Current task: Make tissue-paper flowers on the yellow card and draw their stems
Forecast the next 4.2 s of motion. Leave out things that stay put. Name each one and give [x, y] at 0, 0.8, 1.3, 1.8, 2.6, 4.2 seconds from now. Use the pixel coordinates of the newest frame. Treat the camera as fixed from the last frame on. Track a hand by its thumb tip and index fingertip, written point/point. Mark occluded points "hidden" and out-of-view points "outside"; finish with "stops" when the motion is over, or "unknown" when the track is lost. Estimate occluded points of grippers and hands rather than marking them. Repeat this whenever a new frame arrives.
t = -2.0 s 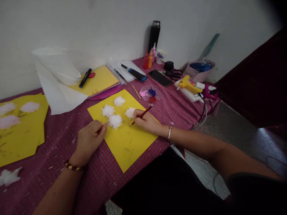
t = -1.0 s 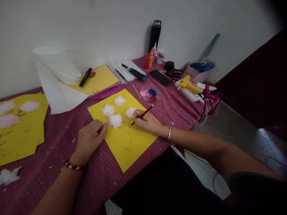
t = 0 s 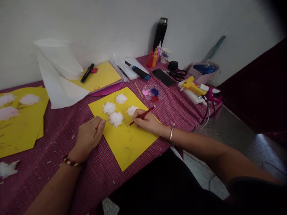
red pencil: [142, 116] [144, 115] [143, 115] [140, 117] [141, 117] [151, 107]
left hand: [104, 121]/[100, 131] [103, 122]/[101, 131] [106, 121]/[103, 129] stops
right hand: [135, 121]/[136, 122] [137, 120]/[138, 121] [136, 119]/[137, 121] [132, 122]/[134, 123] [134, 122]/[135, 123] [141, 111]/[142, 112]

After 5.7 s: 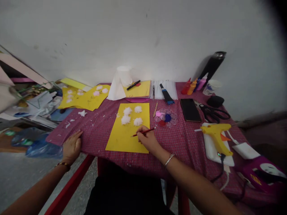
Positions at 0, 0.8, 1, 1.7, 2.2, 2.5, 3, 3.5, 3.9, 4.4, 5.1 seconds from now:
red pencil: [144, 132] [148, 127] [151, 116] [139, 108] [139, 110] stops
right hand: [138, 134]/[138, 134] [143, 125]/[144, 127] [146, 113]/[147, 117] [135, 109]/[135, 109] [135, 111]/[134, 112] [134, 111]/[133, 112] [133, 112]/[132, 112] [133, 112]/[132, 112] stops

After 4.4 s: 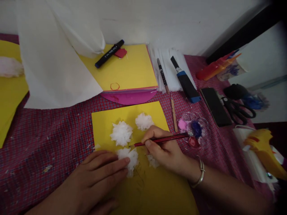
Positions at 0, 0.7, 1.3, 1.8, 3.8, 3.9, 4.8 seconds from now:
red pencil: [161, 140] [162, 139] [165, 137] [167, 135] [162, 141] [162, 141] [163, 133]
left hand: [111, 191]/[128, 172] [111, 190]/[127, 173] [113, 188]/[127, 172] [112, 185]/[128, 172] [111, 186]/[124, 160] [112, 189]/[128, 165] unknown
right hand: [147, 142]/[145, 147] [149, 139]/[150, 145] [150, 137]/[151, 142] [153, 137]/[154, 142] [147, 142]/[145, 148] [147, 142]/[145, 148] [149, 139]/[150, 136]

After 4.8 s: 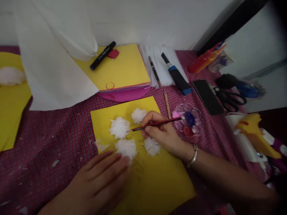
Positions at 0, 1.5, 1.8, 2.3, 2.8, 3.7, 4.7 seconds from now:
red pencil: [156, 124] [183, 122] [185, 125] [178, 128] [180, 125] [173, 122] [173, 121]
right hand: [144, 130]/[145, 128] [174, 118]/[170, 124] [175, 122]/[174, 125] [168, 127]/[168, 130] [170, 124]/[168, 126] [161, 123]/[163, 126] [161, 120]/[163, 123]

